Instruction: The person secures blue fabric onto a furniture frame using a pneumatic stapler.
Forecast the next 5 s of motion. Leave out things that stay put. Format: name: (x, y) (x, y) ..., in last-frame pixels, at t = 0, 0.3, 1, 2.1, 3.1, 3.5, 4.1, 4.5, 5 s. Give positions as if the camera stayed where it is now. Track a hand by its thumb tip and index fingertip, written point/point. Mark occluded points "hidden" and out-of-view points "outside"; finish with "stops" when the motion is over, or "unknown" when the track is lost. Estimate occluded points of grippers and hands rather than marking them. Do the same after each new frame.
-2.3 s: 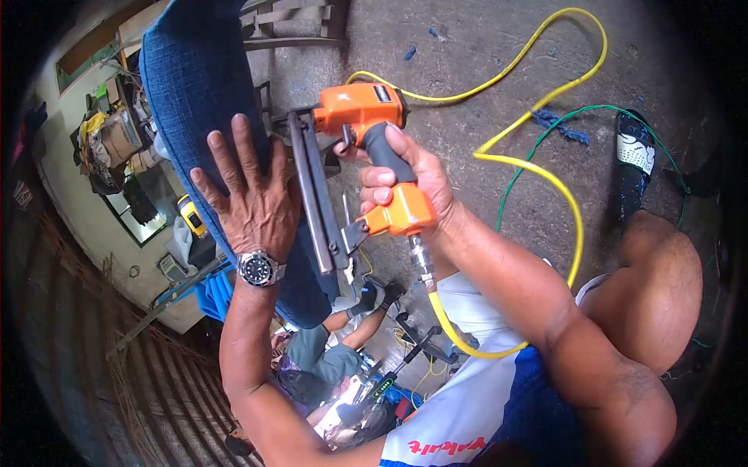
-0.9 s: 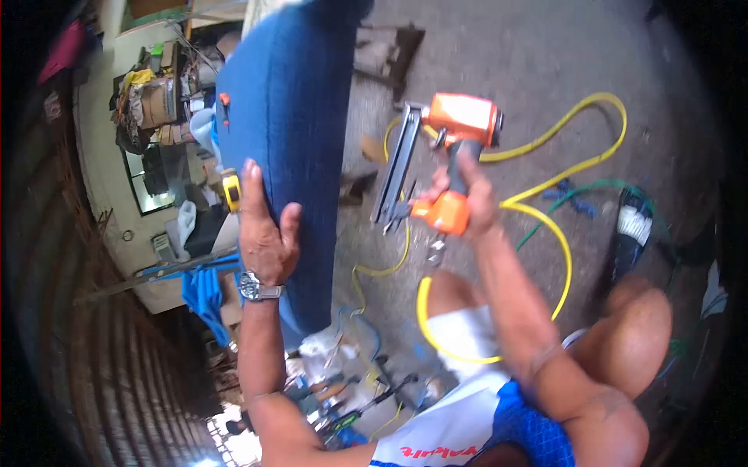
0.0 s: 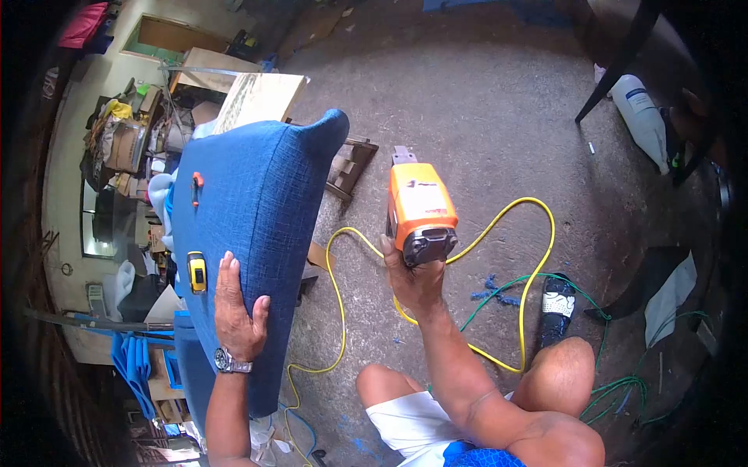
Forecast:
orange pneumatic stapler: (421, 208) (416, 204) (420, 297) (444, 313) stops
left hand: (263, 297)/(232, 260) (268, 298)/(232, 264) (248, 359)/(214, 332) (256, 356)/(219, 336) (247, 307)/(219, 263) (250, 308)/(222, 261) (257, 274)/(234, 264) (265, 276)/(244, 264) (261, 267)/(239, 265)
right hand: (380, 250)/(395, 237) (384, 242)/(407, 225) (431, 314)/(420, 295) (445, 359)/(435, 344) (421, 377)/(426, 369) (417, 366)/(432, 367) (708, 198)/(690, 209) unknown

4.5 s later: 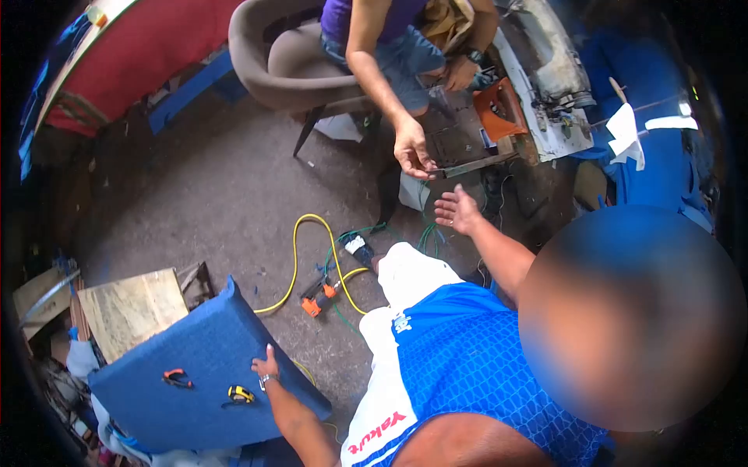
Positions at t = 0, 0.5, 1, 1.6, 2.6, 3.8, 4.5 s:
orange pneumatic stapler: (319, 297) (319, 297) (319, 297) (319, 297) (302, 308) (291, 285) (300, 276)
strip of staples: hidden (438, 180) (342, 311) (257, 386) (263, 384) hidden hidden
left hand: (271, 346)/(251, 362) (269, 342)/(254, 361) (337, 314)/(345, 307) (255, 386)/(257, 383) (264, 381)/(258, 382) (288, 300)/(282, 308) (294, 327)/(296, 325)
right hand: (458, 183)/(442, 194) (437, 169)/(428, 173) (345, 314)/(340, 310) (411, 330)/(417, 322) (309, 315)/(312, 306) (291, 287)/(289, 289) (294, 274)/(294, 276)

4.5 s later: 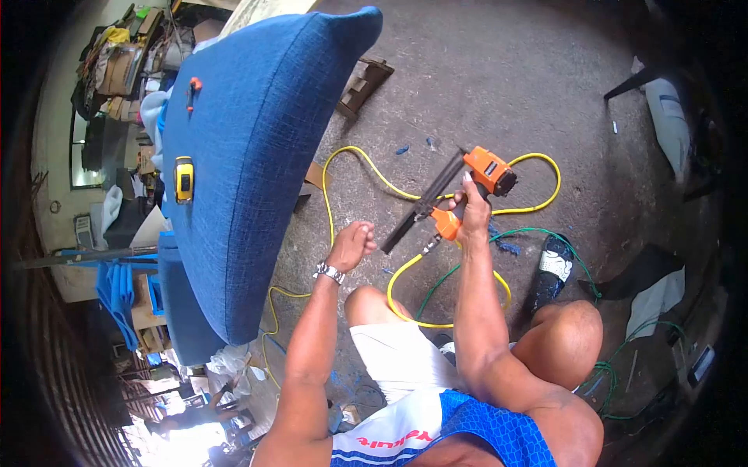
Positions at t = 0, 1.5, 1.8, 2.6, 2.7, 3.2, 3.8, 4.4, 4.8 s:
orange pneumatic stapler: (467, 190) (441, 175) (455, 166) (459, 155) (436, 165) (400, 189) (418, 165) (395, 169) (390, 174)
left hand: (366, 227)/(372, 230) (376, 249)/(367, 223) (422, 192)/(393, 173) (150, 125)/(164, 97) (149, 100)/(168, 90) (252, 92)/(244, 76) (294, 160)/(293, 144) (303, 141)/(294, 134) (308, 141)/(296, 136)
right hand: (467, 175)/(463, 179) (474, 167)/(432, 162) (471, 163)/(441, 160) (494, 149)/(448, 146) (477, 151)/(429, 157) (435, 166)/(382, 179) (466, 155)/(409, 156) (459, 154)/(401, 159) (453, 151)/(392, 157)

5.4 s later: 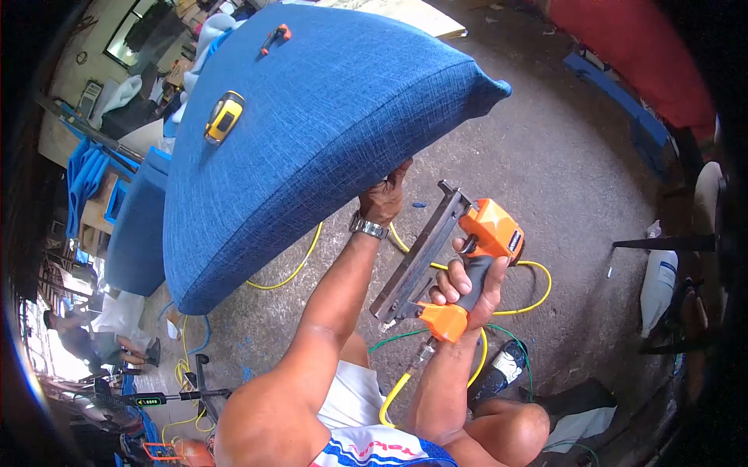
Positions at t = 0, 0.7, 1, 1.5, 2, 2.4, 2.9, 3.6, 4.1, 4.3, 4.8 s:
orange pneumatic stapler: (462, 259) (451, 258) (440, 245) (431, 244) (436, 246) (433, 246) (420, 253) (421, 265) (408, 263) (408, 261) (394, 270)
blue upholstery fabric cover: (310, 134) (302, 145) (293, 147) (290, 148) (308, 147) (306, 147) (288, 144) (287, 155) (282, 153) (295, 153) (286, 153)
left hand: (410, 163)/(402, 150) (393, 162)/(405, 160) (388, 159)/(385, 149) (383, 179)/(384, 169) (384, 185)/(387, 175) (376, 189)/(382, 173) (364, 182)/(367, 170) (367, 196)/(364, 183) (351, 205)/(351, 190) (359, 208)/(365, 197) (339, 216)/(345, 205)
right hand: (509, 261)/(460, 242) (495, 254)/(452, 239) (479, 238)/(444, 225) (468, 233)/(438, 229) (474, 239)/(443, 233) (471, 239)/(436, 231) (460, 240)/(425, 236) (460, 250)/(426, 249) (445, 248)/(413, 251) (446, 247)/(413, 252) (434, 254)/(400, 261)

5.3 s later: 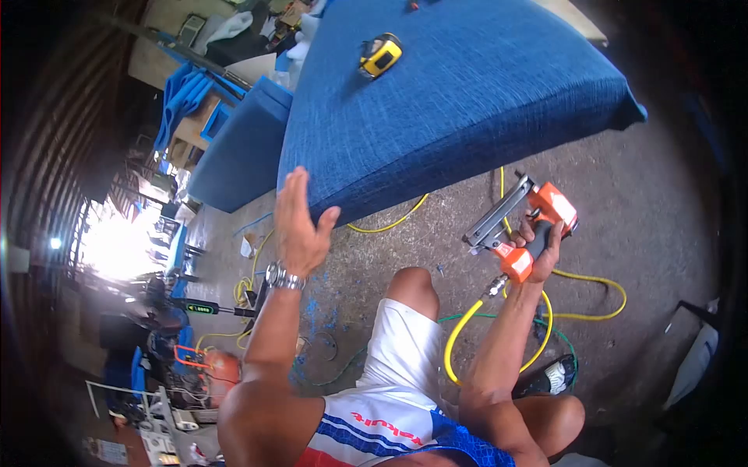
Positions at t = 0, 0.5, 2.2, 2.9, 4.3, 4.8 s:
orange pneumatic stapler: (528, 228) (513, 240) (625, 301) (641, 304) (528, 344) (529, 337)
left hand: (340, 209)/(304, 176) (497, 153)/(467, 94) (484, 148)/(478, 84) (587, 48)/(592, 37) (503, 29)/(548, 84) (555, 95)/(589, 141)
right hand: (562, 223)/(534, 212) (503, 236)/(506, 234) (625, 291)/(622, 285) (636, 295)/(628, 299) (510, 338)/(517, 346) (508, 324)/(519, 335)

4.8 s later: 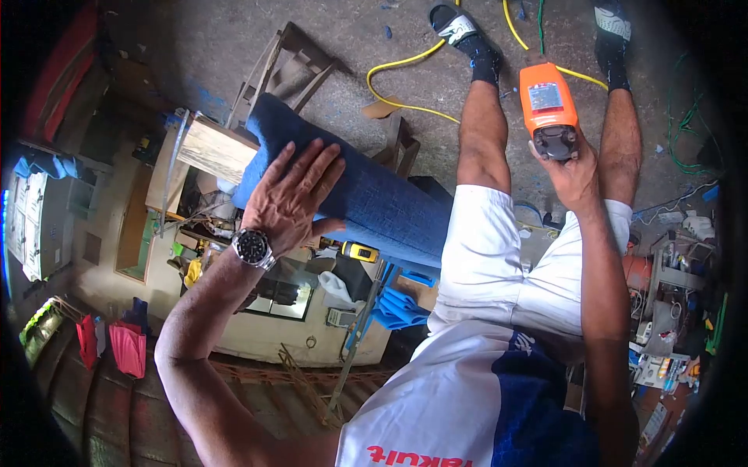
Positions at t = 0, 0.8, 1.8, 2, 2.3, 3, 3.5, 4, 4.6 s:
orange pneumatic stapler: (549, 111) (550, 107) (519, 65) (543, 61) (501, 47) (395, 108) (403, 107) (403, 98) (378, 99)
blue upholstery fabric cover: (351, 193) (351, 193) (348, 200) (349, 198) (350, 200) (354, 209) (346, 205) (349, 204) (354, 202)
left hand: (342, 226)/(341, 159) (354, 266)/(363, 218) (334, 152)/(320, 135) (323, 125)/(317, 132) (310, 98)/(313, 124) (284, 86)/(307, 121) (259, 83)/(272, 112) (278, 84)/(288, 84) (277, 94)/(280, 88)
right hand: (536, 152)/(547, 127) (536, 147)/(547, 123) (530, 95)/(542, 66) (546, 69)/(560, 53) (505, 30)/(519, 13) (377, 112)/(412, 109) (393, 111)/(424, 111) (391, 103)/(419, 92) (365, 102)/(394, 99)

